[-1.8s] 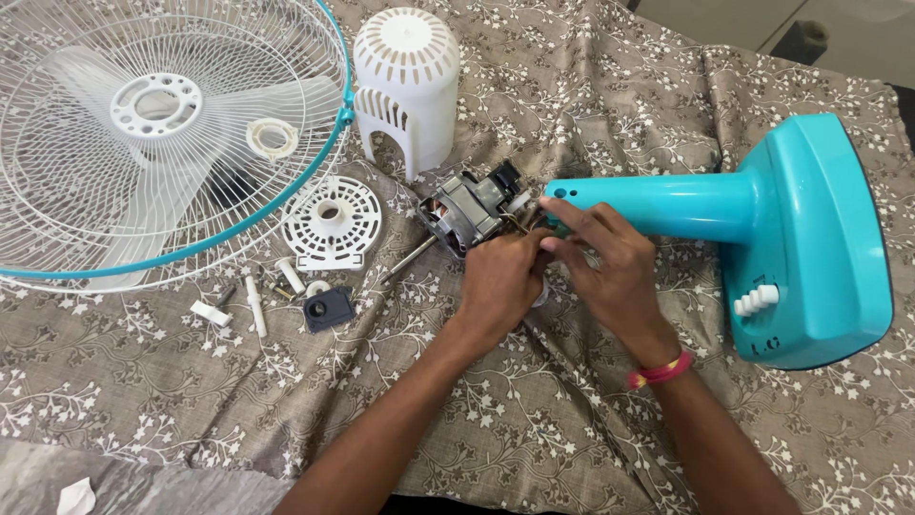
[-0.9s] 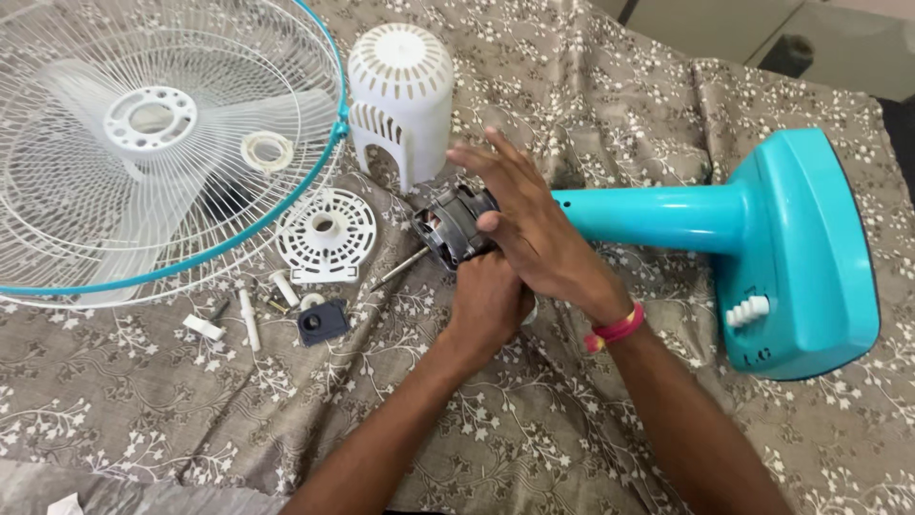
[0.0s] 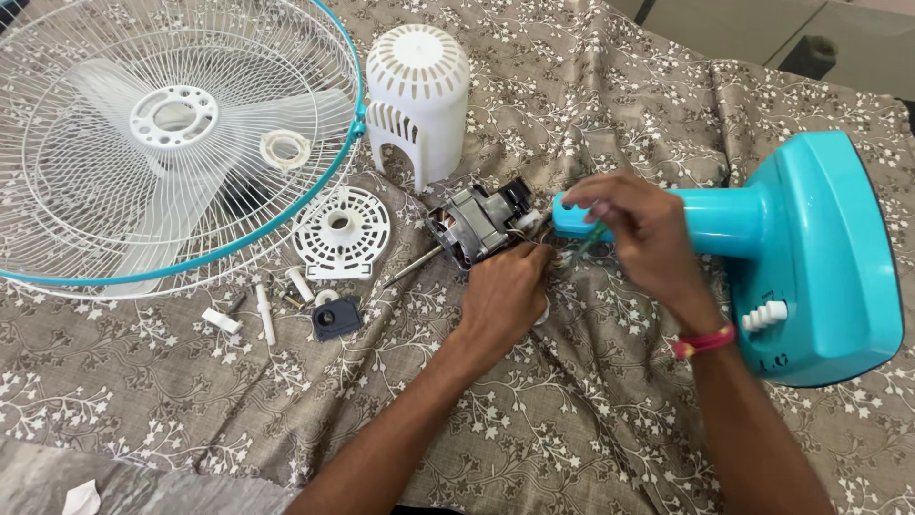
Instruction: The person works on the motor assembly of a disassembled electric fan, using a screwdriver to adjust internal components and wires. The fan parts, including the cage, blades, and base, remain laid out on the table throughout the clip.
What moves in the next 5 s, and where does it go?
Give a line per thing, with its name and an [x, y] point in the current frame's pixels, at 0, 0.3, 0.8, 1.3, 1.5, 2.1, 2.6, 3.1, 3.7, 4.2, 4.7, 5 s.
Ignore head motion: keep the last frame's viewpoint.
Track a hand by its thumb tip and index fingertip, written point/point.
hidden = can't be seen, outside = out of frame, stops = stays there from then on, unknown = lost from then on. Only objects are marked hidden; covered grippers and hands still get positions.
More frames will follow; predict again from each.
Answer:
left hand: [530, 276]/[546, 256] [535, 269]/[539, 263] [534, 263]/[540, 254] [551, 265]/[546, 263] [553, 268]/[553, 259] [560, 271]/[558, 262] stops
right hand: [595, 205]/[570, 198] [590, 276]/[571, 271] [566, 277]/[564, 270] [564, 270]/[568, 271] [568, 258]/[570, 258] [568, 252]/[576, 255] [567, 252]/[579, 257] [569, 247]/[572, 251] [569, 262]/[569, 253] [577, 266]/[572, 253] [575, 264]/[577, 257] [578, 259]/[577, 247]

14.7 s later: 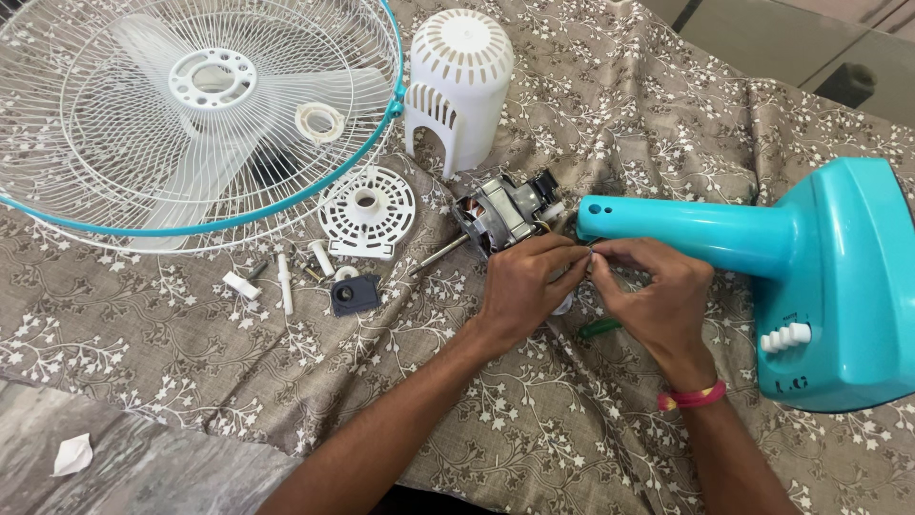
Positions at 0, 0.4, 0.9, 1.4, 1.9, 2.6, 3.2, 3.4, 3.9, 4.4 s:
bundle of motor wires: [590, 253] [589, 254] [592, 266] [587, 272] [592, 262] [595, 260] [592, 263] [595, 268] [593, 275] [597, 278]
right hand: [598, 255]/[600, 242] [594, 256]/[599, 251] [606, 247]/[598, 249] [609, 253]/[602, 253] [609, 249]/[612, 244] [602, 249]/[607, 242] [601, 252]/[598, 256] [604, 245]/[594, 252] [615, 251]/[598, 246] [648, 237]/[640, 245]

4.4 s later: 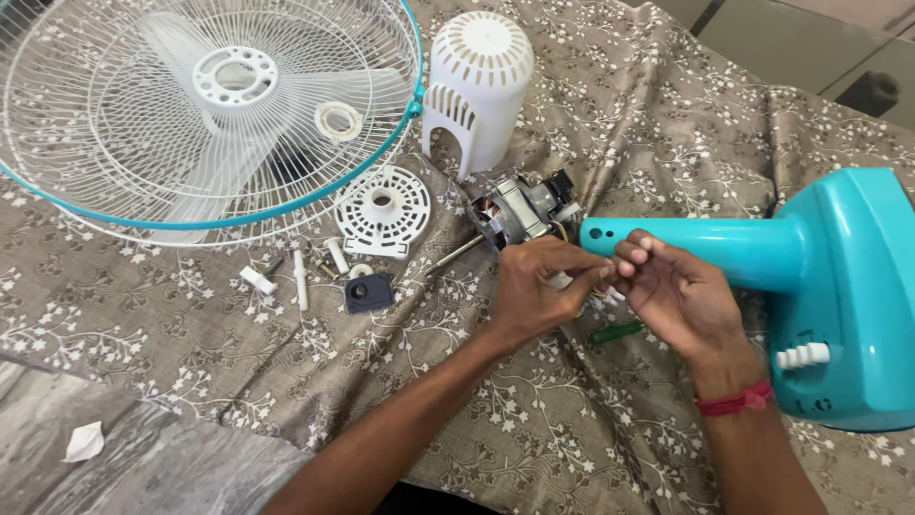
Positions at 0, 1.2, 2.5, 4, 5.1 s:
left hand: [602, 272]/[606, 263] [601, 266]/[601, 254] [601, 266]/[595, 251] [597, 268]/[589, 253] [593, 269]/[590, 244]
right hand: [657, 244]/[649, 252] [617, 267]/[612, 267] [614, 260]/[611, 257] [607, 265]/[607, 265] [608, 271]/[606, 262]

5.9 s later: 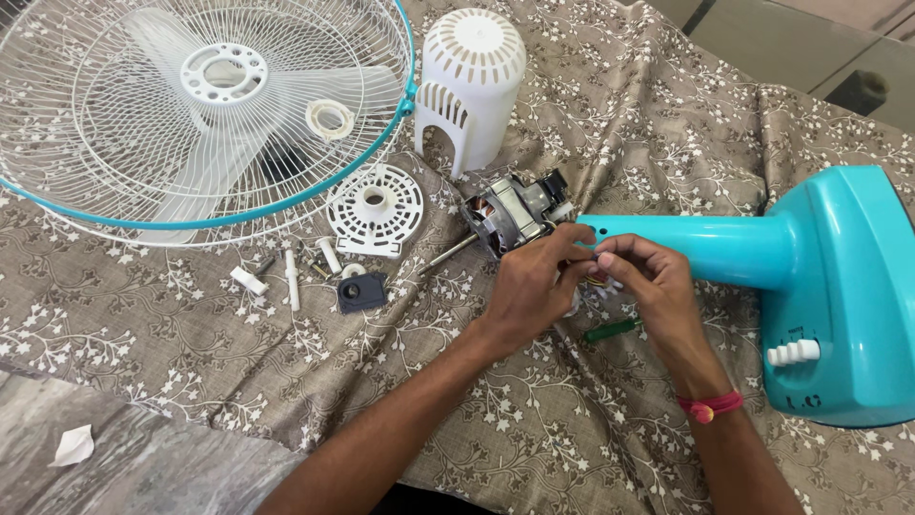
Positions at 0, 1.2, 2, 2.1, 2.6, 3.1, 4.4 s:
left hand: [591, 263]/[586, 237] [590, 261]/[584, 238] [584, 260]/[587, 238] [583, 260]/[588, 239] [590, 264]/[590, 233] [591, 267]/[591, 237] [571, 270]/[582, 257]
right hand: [604, 257]/[598, 255] [604, 258]/[597, 257] [605, 259]/[600, 251] [602, 260]/[600, 256] [601, 262]/[603, 258] [607, 258]/[603, 258] [615, 256]/[615, 246]

